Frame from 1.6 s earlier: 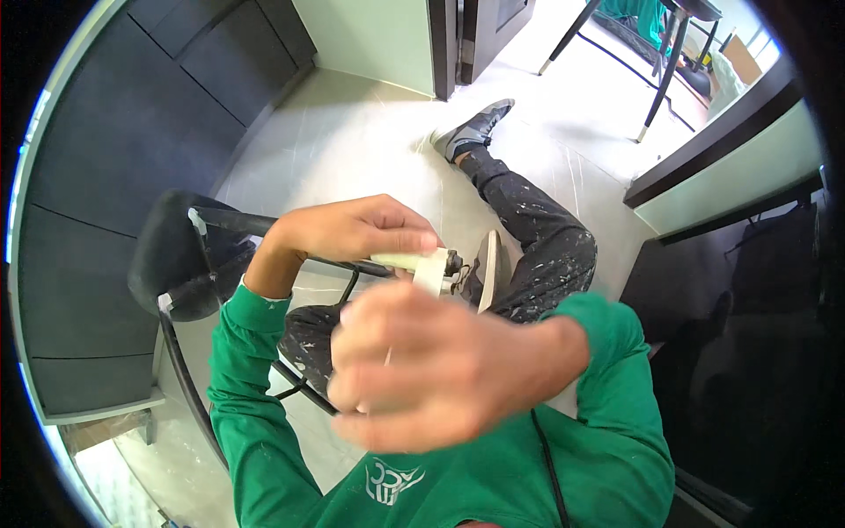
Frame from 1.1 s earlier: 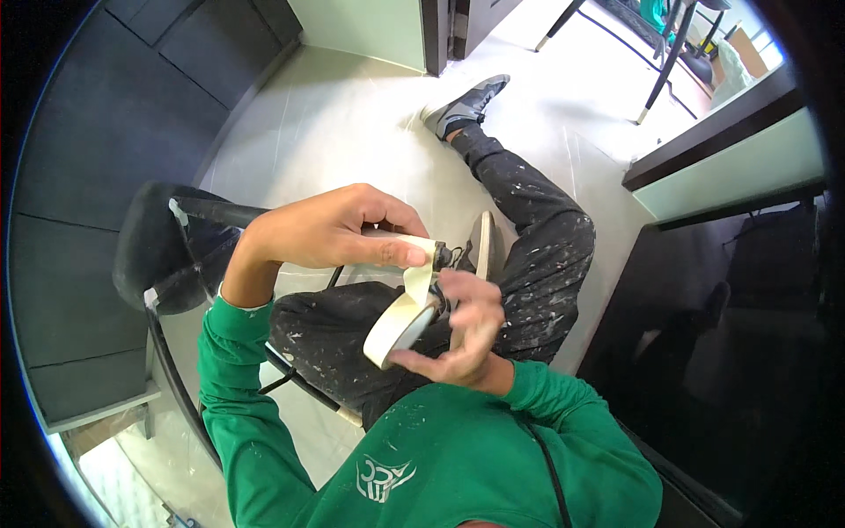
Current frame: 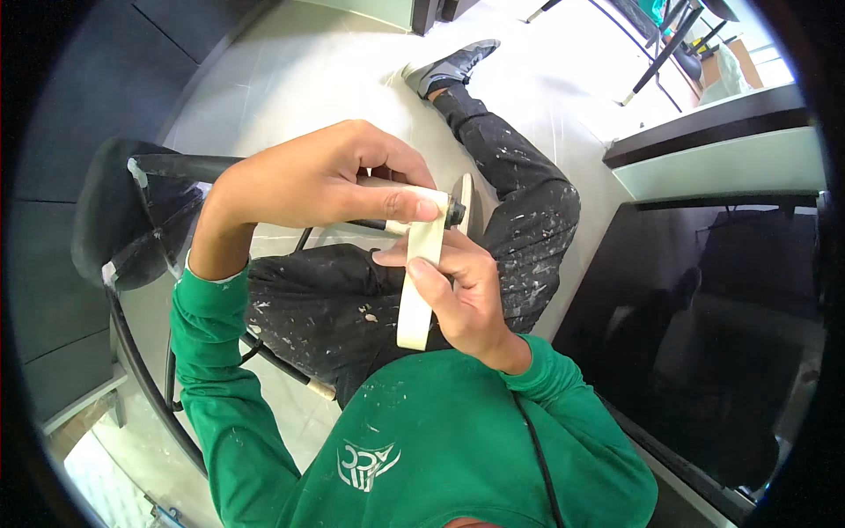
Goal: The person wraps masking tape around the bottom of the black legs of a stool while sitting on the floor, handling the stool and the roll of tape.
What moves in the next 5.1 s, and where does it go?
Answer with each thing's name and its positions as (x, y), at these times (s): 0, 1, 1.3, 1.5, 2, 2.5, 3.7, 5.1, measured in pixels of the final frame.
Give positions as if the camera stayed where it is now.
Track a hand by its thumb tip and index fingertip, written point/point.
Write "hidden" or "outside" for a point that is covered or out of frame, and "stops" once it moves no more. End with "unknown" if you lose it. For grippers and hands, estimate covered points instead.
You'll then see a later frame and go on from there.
black stool: (158, 231) (176, 229) (180, 229) (176, 233) (179, 217) (271, 159) (295, 150) (273, 97)
roll of masking tape: (417, 304) (411, 280) (415, 272) (417, 271) (424, 256) (413, 208) (411, 201) (410, 177)
left hand: (425, 221)/(422, 206) (431, 219)/(424, 208) (433, 217)/(429, 205) (432, 220)/(429, 206) (417, 239)/(413, 193) (406, 251)/(380, 186) (372, 239)/(350, 229) (413, 147)/(432, 121)
right hand: (411, 269)/(388, 262) (415, 247)/(392, 236) (418, 244)/(400, 232) (416, 245)/(402, 233) (419, 235)/(421, 220) (404, 240)/(399, 214) (384, 207)/(390, 202) (404, 218)/(407, 209)

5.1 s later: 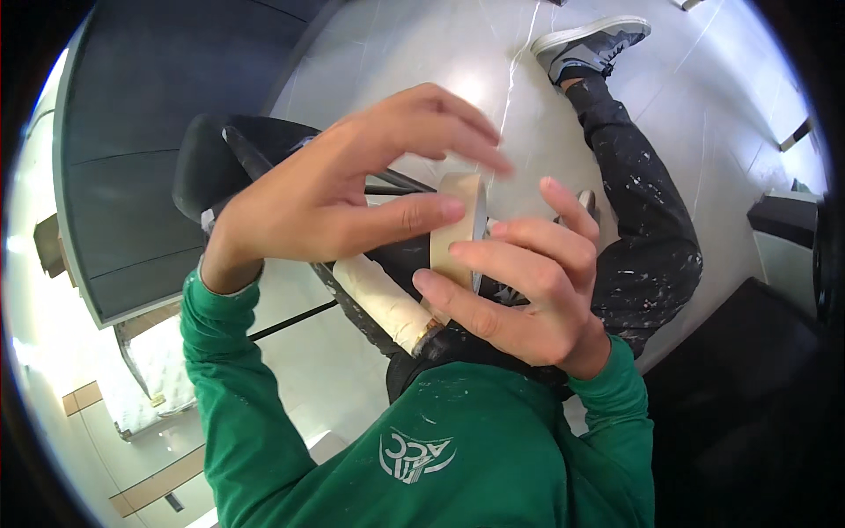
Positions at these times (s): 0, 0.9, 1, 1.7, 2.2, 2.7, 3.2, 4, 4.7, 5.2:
black stool: (257, 172) (493, 201) (475, 187) (302, 185) (295, 188) (281, 202) (269, 218) (255, 239) stops
roll of masking tape: (459, 238) (442, 135) (443, 141) (379, 214) (288, 271) (262, 324) (289, 352) (369, 369) (409, 352) (421, 351)
left hand: (443, 224)/(494, 172) (512, 335)/(432, 267) (515, 333)/(434, 271) (471, 398)/(324, 297) (374, 456)/(242, 364) (341, 460)/(242, 404) (367, 433)/(294, 423) (413, 427)/(358, 413) (437, 400)/(393, 397) (446, 430)/(416, 410)
right hand: (444, 282)/(430, 290) (430, 372)/(439, 306) (422, 379)/(435, 309) (403, 365)/(420, 322) (401, 366)/(410, 319) (407, 359)/(409, 316) (424, 349)/(426, 308) (441, 336)/(431, 311) (454, 321)/(433, 322) (483, 325)/(491, 300)

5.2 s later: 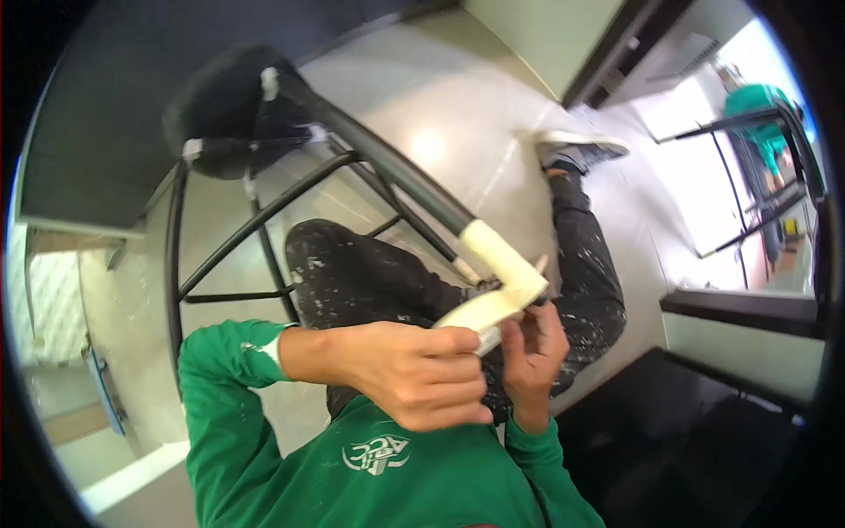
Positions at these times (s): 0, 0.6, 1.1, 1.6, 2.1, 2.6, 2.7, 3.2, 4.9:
roll of masking tape: (473, 323) (475, 329) (482, 335) (488, 330) (467, 354) (453, 358) (455, 359) (468, 363) (477, 335)
left hand: (485, 398)/(457, 379) (497, 291)/(502, 281) (501, 299)/(499, 293) (498, 303)/(493, 297) (499, 306)/(485, 311) (492, 307)/(475, 316) (491, 308)/(475, 317) (509, 291)/(491, 310) (488, 309)/(481, 302)
right hand: (500, 320)/(508, 301) (499, 306)/(510, 295) (505, 320)/(520, 304) (511, 309)/(515, 302) (506, 327)/(505, 330) (500, 334)/(495, 324) (498, 332)/(493, 323) (523, 326)/(516, 316) (495, 316)/(500, 316)

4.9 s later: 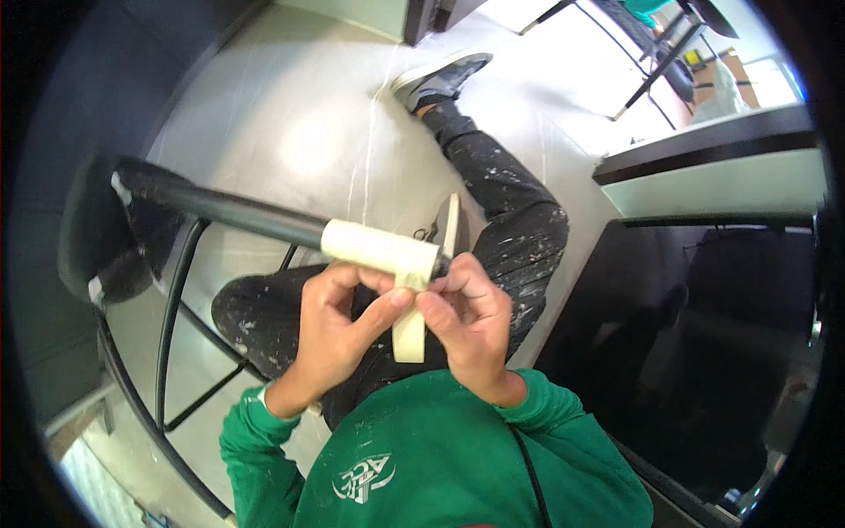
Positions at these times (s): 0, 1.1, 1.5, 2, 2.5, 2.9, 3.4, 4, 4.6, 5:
black stool: (165, 264) (165, 264) (165, 264) (165, 264) (165, 264) (165, 264) (173, 262) (141, 319) (171, 268) (171, 268)
roll of masking tape: (409, 327) (413, 295) (416, 290) (425, 259) (425, 251) (426, 251) (429, 251) (499, 240) (581, 227) (567, 261)
left hand: (405, 296)/(395, 293) (424, 299)/(416, 276) (413, 303)/(412, 263) (419, 270)/(403, 253) (365, 314)/(380, 258) (357, 315)/(410, 243) (322, 205)/(375, 264) (357, 178)/(373, 246) (267, 250)/(312, 206) (239, 286)/(251, 269)
right hand: (416, 300)/(422, 295) (429, 268)/(421, 273) (446, 252)/(439, 256) (437, 233)/(429, 235) (445, 230)/(433, 233) (446, 232)/(442, 240) (448, 233)/(440, 234) (463, 234)/(450, 223) (598, 235)/(625, 209) (561, 264)/(576, 249)

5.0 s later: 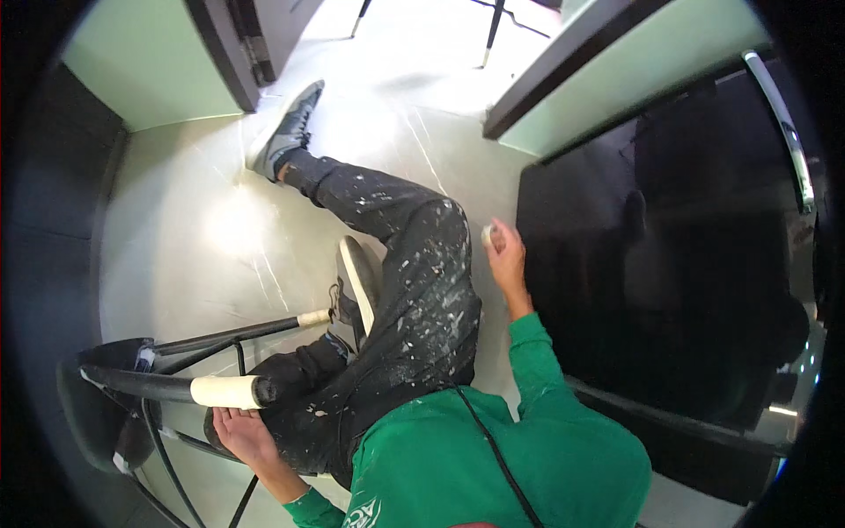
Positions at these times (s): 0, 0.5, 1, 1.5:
black stool: (145, 416) (145, 416) (145, 416) (165, 443)
roll of masking tape: (491, 238) (472, 257) stops
left hand: (213, 410)/(216, 389) (219, 493)/(218, 473) outside (156, 523)/(160, 513)
right hand: (489, 242)/(496, 220) (446, 183)/(445, 167) (97, 368)/(101, 318) (119, 387)/(124, 369)

